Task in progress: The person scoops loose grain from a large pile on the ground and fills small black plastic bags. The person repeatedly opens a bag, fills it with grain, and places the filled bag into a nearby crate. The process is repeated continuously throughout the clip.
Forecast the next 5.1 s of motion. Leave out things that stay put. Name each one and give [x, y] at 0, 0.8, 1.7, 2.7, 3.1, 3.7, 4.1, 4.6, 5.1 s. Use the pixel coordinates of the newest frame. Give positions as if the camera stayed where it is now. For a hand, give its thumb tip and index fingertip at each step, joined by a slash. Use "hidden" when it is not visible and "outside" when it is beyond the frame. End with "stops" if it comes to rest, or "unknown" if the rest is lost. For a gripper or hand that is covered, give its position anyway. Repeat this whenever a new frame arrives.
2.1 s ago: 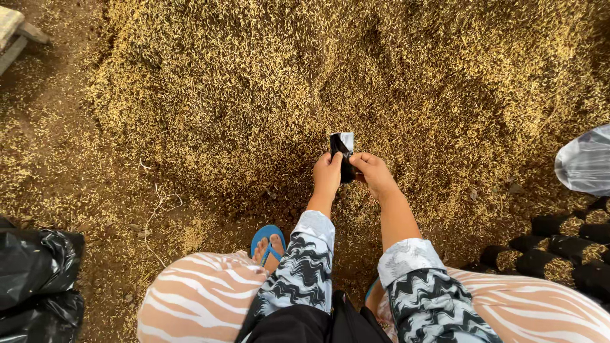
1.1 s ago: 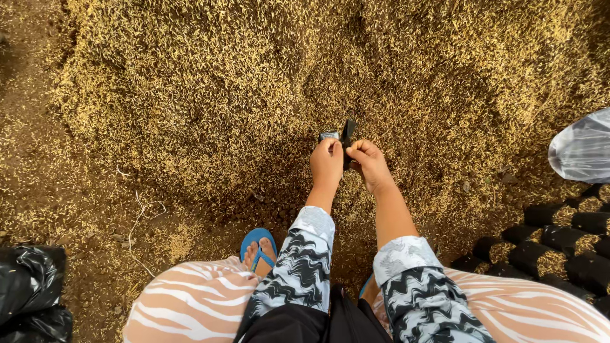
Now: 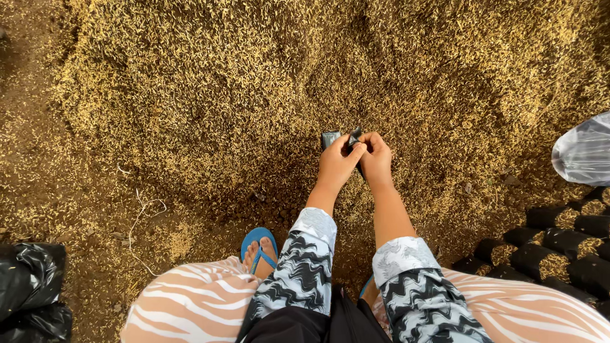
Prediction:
small black plastic bag: [354, 142] [351, 146] [356, 139] [357, 150] [353, 161] [341, 147] [343, 143] [360, 144] [368, 146]
left hand: [361, 148]/[351, 138] [341, 138]/[343, 139] [346, 148]/[338, 140] [346, 157]/[338, 148] [344, 147]/[341, 139] [320, 138]/[318, 142] [319, 138]/[318, 143] [340, 143]/[337, 138] [349, 148]/[351, 141]
right hand: [356, 142]/[358, 141] [349, 145]/[355, 142] [373, 142]/[371, 134] [374, 152]/[372, 138] [363, 157]/[358, 144] [360, 147]/[361, 148] [367, 134]/[372, 141] [367, 125]/[361, 134] [387, 124]/[374, 130]

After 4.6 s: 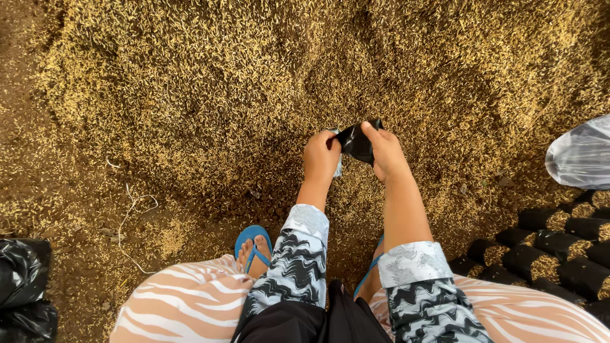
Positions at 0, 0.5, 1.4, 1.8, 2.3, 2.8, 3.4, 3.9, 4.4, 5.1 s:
small black plastic bag: [357, 142] [365, 144] [379, 153] [377, 158] [370, 172] [346, 172] [356, 178] [366, 179] [364, 174] [353, 157]
left hand: [337, 140]/[334, 135] [346, 145]/[348, 138] [358, 140]/[356, 139] [363, 148]/[358, 149] [374, 183]/[364, 163] [340, 158]/[336, 154] [346, 164]/[346, 154] [359, 162]/[359, 157] [357, 162]/[356, 158] [344, 142]/[346, 137]
right hand: [366, 123]/[359, 132] [385, 122]/[371, 128] [382, 183]/[396, 185] [398, 147]/[382, 148] [386, 144]/[354, 162] [364, 159]/[370, 141] [365, 192]/[367, 177] [393, 156]/[389, 154] [376, 170]/[375, 160] [355, 197]/[349, 177]

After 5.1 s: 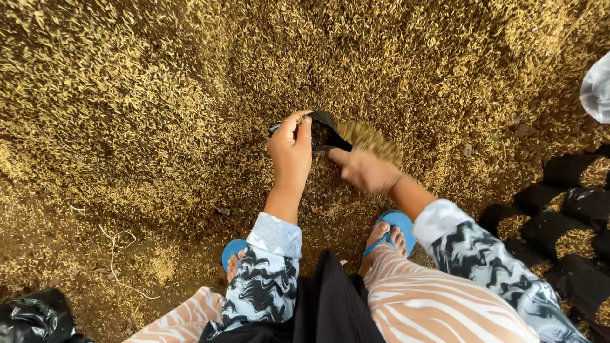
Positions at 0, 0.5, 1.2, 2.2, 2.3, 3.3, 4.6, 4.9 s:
small black plastic bag: [324, 134] [333, 139] [353, 153] [370, 155] [379, 155] stops
left hand: [309, 119]/[310, 112] [321, 124]/[322, 117] [341, 139]/[341, 132] [363, 141]/[366, 136] [371, 143]/[371, 138] [378, 157]/[369, 161] [371, 165]/[357, 171] [374, 162]/[362, 167]
right hand: [343, 171]/[333, 148] [361, 202]/[347, 179] [364, 142]/[365, 134] [384, 147]/[388, 126] [391, 153]/[396, 140] [425, 105]/[428, 99] [401, 123]/[407, 112] [423, 115]/[419, 117]

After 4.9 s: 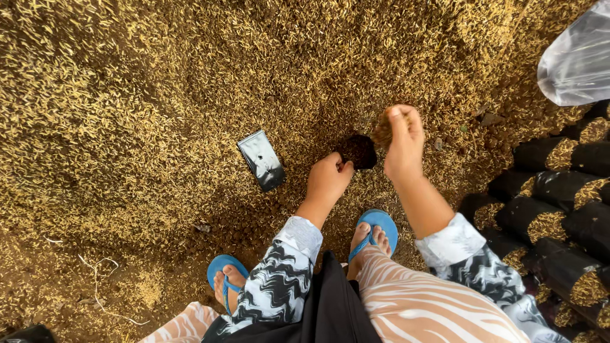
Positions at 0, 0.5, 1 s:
left hand: [352, 163]/[341, 169] [348, 161]/[344, 164] [369, 170]/[366, 169]
right hand: [393, 112]/[390, 114] [368, 170]/[354, 153] [370, 174]/[371, 158]

